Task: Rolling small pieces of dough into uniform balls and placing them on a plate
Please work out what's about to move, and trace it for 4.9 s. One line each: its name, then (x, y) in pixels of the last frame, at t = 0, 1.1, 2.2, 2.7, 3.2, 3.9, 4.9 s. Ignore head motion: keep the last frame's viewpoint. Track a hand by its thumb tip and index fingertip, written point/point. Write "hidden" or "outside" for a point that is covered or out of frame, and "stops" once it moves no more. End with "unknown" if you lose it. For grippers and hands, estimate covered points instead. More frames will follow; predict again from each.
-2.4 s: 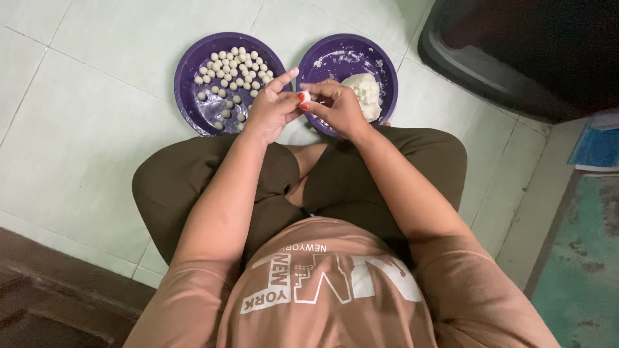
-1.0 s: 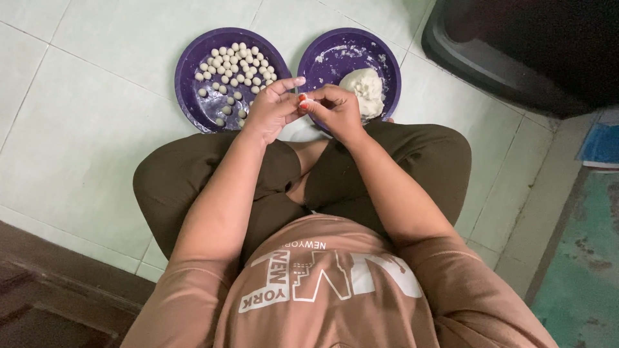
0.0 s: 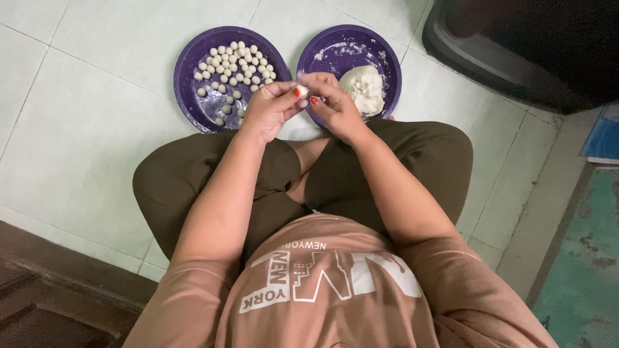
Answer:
small white dough ball: (302, 92) (302, 100) hidden hidden (297, 136) (305, 127) hidden
left hand: (300, 89)/(299, 83) (298, 91)/(296, 84) (251, 94)/(283, 71) (252, 95)/(275, 69) (253, 99)/(273, 67) (287, 99)/(305, 80) (254, 109)/(271, 66)
right hand: (312, 100)/(301, 78) (298, 112)/(302, 85) (297, 126)/(278, 90) (305, 125)/(290, 86) (310, 117)/(290, 78) (320, 105)/(302, 71) (334, 95)/(312, 58)

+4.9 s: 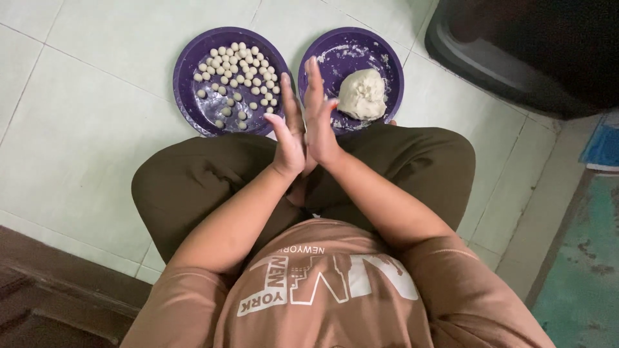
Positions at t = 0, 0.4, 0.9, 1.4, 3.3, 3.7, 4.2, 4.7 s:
small white dough ball: hidden hidden hidden (299, 142) (289, 111) hidden hidden hidden
left hand: (255, 112)/(272, 68) (260, 117)/(277, 74) (257, 113)/(279, 74) (247, 110)/(267, 71) (281, 96)/(299, 93) (263, 85)/(264, 72) (208, 78)/(209, 72) (203, 69)/(204, 63)
right hand: (336, 98)/(314, 60) (333, 99)/(313, 61) (322, 118)/(303, 81) (322, 116)/(305, 81) unknown

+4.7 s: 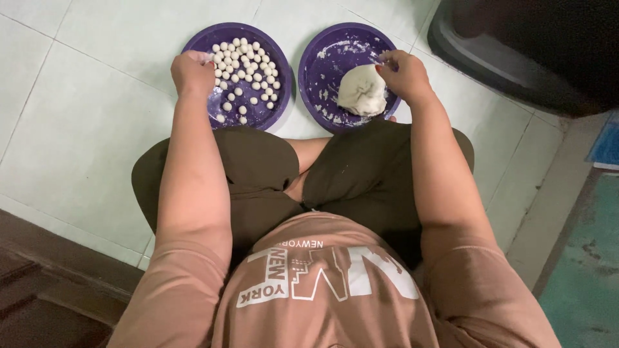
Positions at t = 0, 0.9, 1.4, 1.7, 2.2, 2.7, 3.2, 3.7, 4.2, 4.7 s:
small white dough ball: hidden hidden hidden hidden (311, 96) (301, 94) (300, 101) stops
left hand: (208, 64)/(209, 58) (225, 57)/(224, 69) (240, 59)/(240, 69) (246, 62)/(245, 73) (302, 79)/(300, 80) (295, 89)/(298, 90) (296, 96)/(290, 86) (294, 95)/(298, 92) (291, 94)/(294, 94) (289, 88)/(295, 82)
right hand: (378, 68)/(380, 61) (364, 96)/(372, 92) (368, 95)/(372, 93) (367, 90)/(377, 90) (319, 103)/(314, 96) (303, 102)/(313, 85) (297, 114)/(296, 89) (296, 102)/(298, 96) (296, 102)/(299, 94) (294, 107)/(298, 91)

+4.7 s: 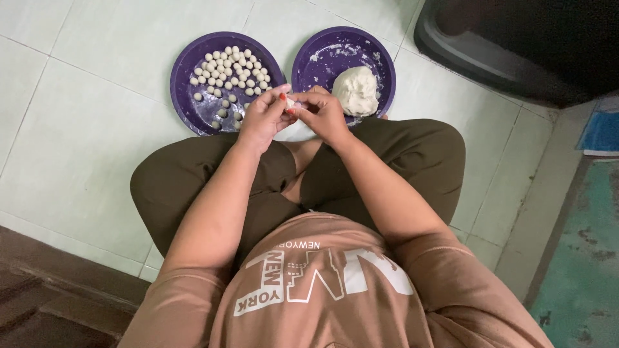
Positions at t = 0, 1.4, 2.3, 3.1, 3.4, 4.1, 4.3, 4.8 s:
small white dough ball: (289, 102) (295, 138) (298, 123) (302, 119) (293, 123) (300, 115) (299, 116) (294, 116)
left hand: (283, 93)/(288, 87) (264, 104)/(280, 88) (276, 117)/(281, 91) (283, 120)/(287, 96) (265, 114)/(279, 86) (270, 113)/(290, 83) (254, 108)/(277, 80) (286, 103)/(281, 84)
right hand: (288, 110)/(291, 95) (316, 95)/(296, 67) (328, 94)/(296, 67) (335, 87)/(302, 60) (316, 109)/(289, 84) (322, 93)/(292, 65) (311, 115)/(283, 84) (314, 107)/(293, 69)

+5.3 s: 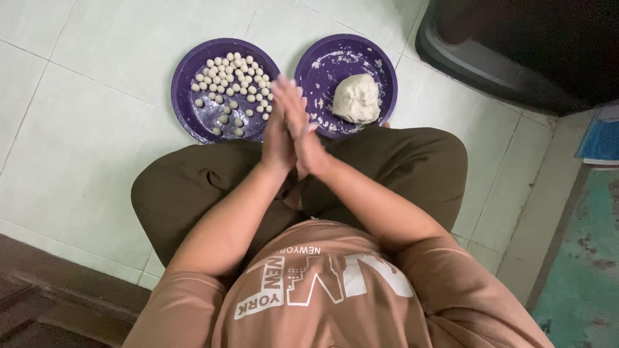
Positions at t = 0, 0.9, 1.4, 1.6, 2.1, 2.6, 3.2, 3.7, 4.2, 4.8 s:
small white dough ball: hidden hidden hidden hidden hidden (278, 107) (237, 105) (210, 103) hidden hidden
left hand: (287, 102)/(294, 82) (262, 105)/(285, 78) (251, 104)/(277, 79) (264, 105)/(290, 80) (268, 104)/(302, 89) (265, 85)/(280, 88) (158, 70)/(166, 80) (176, 75)/(181, 72) (190, 76)/(193, 71) (203, 79)/(207, 76)
right hand: (314, 120)/(275, 80) (311, 108)/(292, 82) (312, 111)/(287, 84) (311, 102)/(290, 72) (303, 118)/(281, 87) (306, 89)/(312, 62) (360, 68)/(355, 59) (375, 83)/(377, 71) (369, 105)/(363, 94) (369, 107)/(367, 102)

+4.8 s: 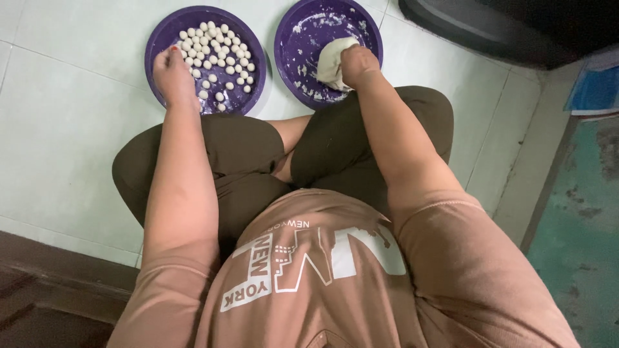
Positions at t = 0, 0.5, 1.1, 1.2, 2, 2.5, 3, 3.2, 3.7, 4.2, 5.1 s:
left hand: (173, 49)/(177, 47) (178, 51)/(181, 47) (220, 58)/(260, 50) (220, 56)/(256, 49) (236, 44)/(275, 44) (240, 51)/(273, 44) (236, 42)/(261, 41) (214, 52)/(241, 35) (215, 53)/(244, 35) (225, 50)/(255, 34) (238, 53)/(267, 37)
right hand: (352, 72)/(350, 66) (347, 58)/(348, 52) (270, 121)/(252, 107) (265, 115)/(252, 102) (267, 56)/(257, 27) (269, 50)/(259, 22) (270, 76)/(243, 42) (276, 59)/(254, 27) (284, 52)/(255, 24) (273, 68)/(245, 40) (272, 64)/(245, 36)

